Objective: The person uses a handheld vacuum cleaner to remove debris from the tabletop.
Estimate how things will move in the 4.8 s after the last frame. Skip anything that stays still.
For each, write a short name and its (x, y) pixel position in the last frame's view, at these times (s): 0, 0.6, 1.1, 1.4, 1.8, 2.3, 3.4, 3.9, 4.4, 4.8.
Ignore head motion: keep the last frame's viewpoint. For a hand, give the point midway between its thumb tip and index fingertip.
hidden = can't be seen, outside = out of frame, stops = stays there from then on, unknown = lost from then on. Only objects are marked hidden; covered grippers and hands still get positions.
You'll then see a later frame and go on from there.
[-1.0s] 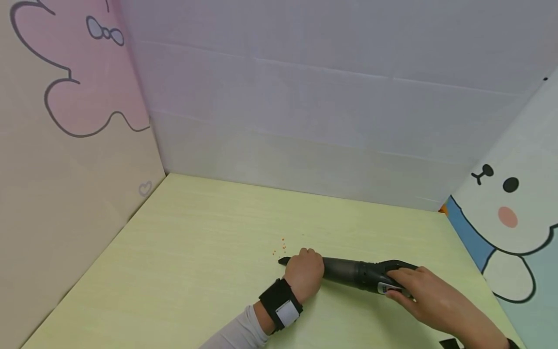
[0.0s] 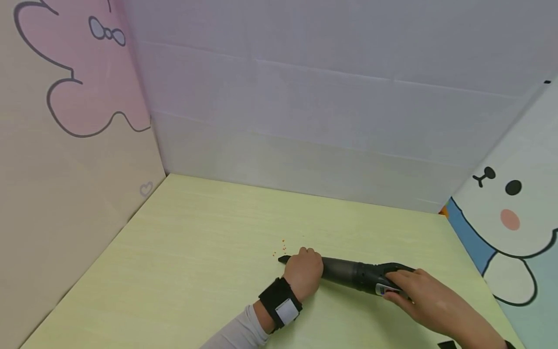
black handheld vacuum cleaner: (354, 274) (358, 273) (357, 271) (357, 270) (357, 270) (356, 268) (356, 265) stops
left hand: (312, 267) (316, 264) (315, 262) (315, 261) (315, 260) (315, 259) (315, 255) stops

